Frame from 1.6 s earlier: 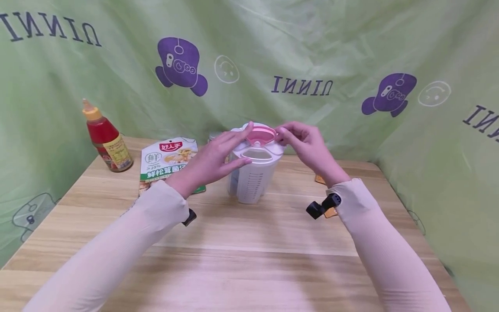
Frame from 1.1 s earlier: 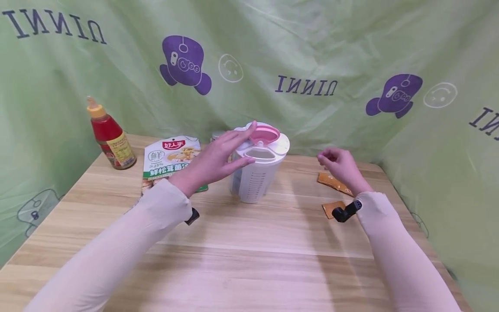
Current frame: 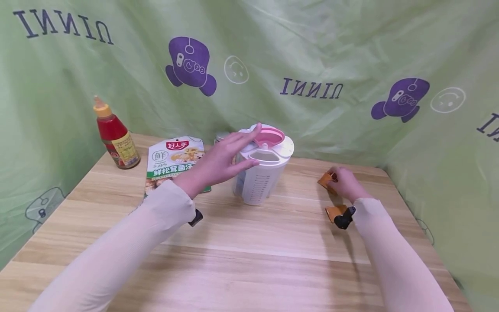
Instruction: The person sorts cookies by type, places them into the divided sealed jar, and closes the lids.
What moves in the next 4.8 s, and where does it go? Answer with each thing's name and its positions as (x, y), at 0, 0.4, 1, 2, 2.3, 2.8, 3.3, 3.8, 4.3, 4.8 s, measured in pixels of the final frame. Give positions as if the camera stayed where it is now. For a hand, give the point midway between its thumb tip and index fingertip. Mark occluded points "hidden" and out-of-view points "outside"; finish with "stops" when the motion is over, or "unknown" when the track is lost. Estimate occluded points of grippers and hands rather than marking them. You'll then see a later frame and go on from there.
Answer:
orange cookie packet: (327, 179) (326, 173) (312, 140) (262, 156) (261, 157) (255, 190) stops
right hand: (329, 179) (327, 169) (318, 132) (268, 154) (267, 156) (269, 155) (305, 154) (343, 178) (351, 192) (352, 192)

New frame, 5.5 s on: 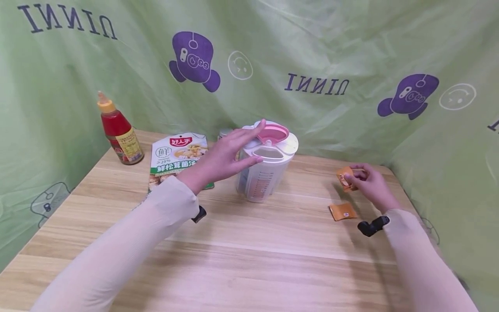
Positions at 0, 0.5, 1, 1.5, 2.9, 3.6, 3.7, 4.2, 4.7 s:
orange cookie packet: (347, 178) (328, 160) (309, 141) (274, 140) (263, 148) (261, 148) (261, 148) hidden hidden
right hand: (349, 172) (330, 153) (314, 131) (281, 131) (271, 151) (270, 152) (270, 152) (271, 152) (314, 150)

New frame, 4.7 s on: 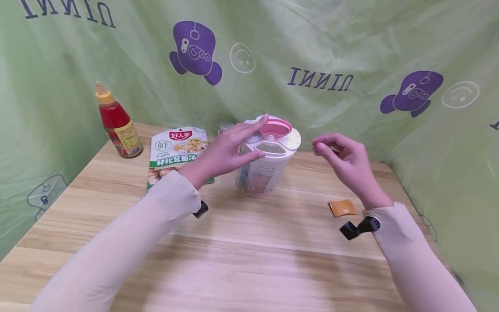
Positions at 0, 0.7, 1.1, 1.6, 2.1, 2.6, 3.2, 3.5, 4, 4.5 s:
orange cookie packet: (342, 208) (342, 207) (342, 207) (343, 205) (339, 199) (334, 173) (298, 131) (276, 138) (270, 147) hidden
right hand: (317, 145) (355, 206) (350, 213) (348, 206) (344, 196) (338, 171) (305, 127) (283, 133) (276, 149) (275, 149)

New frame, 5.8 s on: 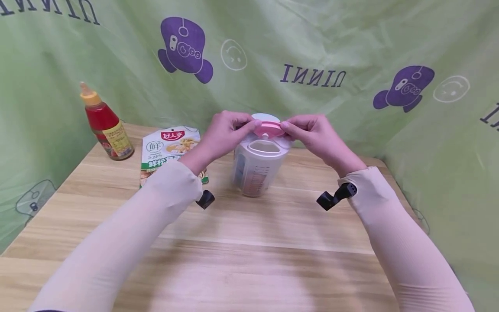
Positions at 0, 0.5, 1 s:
pink flip lid of the jar: (269, 129) (267, 140) (265, 145)
left hand: (260, 125) (258, 141) (258, 144)
right hand: (279, 128) (278, 143) (276, 150)

